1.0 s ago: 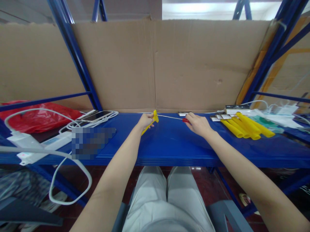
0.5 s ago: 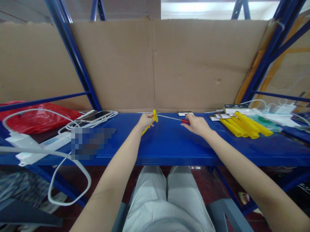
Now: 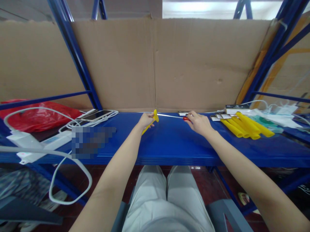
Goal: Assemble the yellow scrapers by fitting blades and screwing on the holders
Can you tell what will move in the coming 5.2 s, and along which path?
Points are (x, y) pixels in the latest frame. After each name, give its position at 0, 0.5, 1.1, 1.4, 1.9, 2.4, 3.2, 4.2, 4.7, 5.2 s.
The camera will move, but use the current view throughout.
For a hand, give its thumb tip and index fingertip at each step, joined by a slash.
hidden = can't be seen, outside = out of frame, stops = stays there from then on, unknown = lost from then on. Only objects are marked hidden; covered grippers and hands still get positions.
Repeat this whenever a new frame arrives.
yellow plastic scraper handle: (152, 121) (152, 121) (152, 121) (152, 121) (151, 125) (154, 125) (159, 123) stops
red-handled screwdriver: (182, 118) (182, 118) (182, 119) (182, 119) (184, 118) (186, 119) (191, 123) (198, 123) stops
left hand: (155, 119)/(156, 114) (155, 119)/(156, 114) (156, 119)/(156, 114) (156, 119)/(156, 114) (156, 125)/(159, 113) (157, 123)/(155, 113) (160, 120)/(155, 112) (163, 120)/(158, 114) (157, 119)/(157, 114) (156, 119)/(156, 114)
right hand: (185, 119)/(187, 118) (186, 120)/(186, 119) (185, 120)/(186, 120) (185, 121)/(186, 119) (188, 119)/(188, 118) (190, 119)/(190, 119) (194, 125)/(194, 124) (204, 125)/(202, 124) (199, 126)/(199, 121) (199, 123)/(198, 120)

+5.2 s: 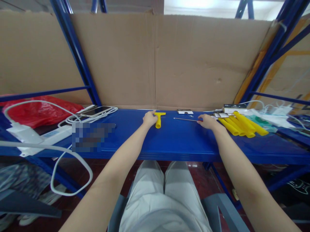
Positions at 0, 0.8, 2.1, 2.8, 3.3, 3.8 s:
scraper blade with black holder: (185, 112) (185, 112) (185, 112) (182, 114) (183, 108) (178, 104)
left hand: (156, 116)/(155, 111) (155, 112)/(158, 109) (158, 113)/(161, 109) stops
right hand: (198, 121)/(197, 118) (193, 117)/(191, 118) (185, 114)/(190, 111) (185, 115)/(188, 113) (184, 110)/(189, 106) (181, 107)/(184, 102)

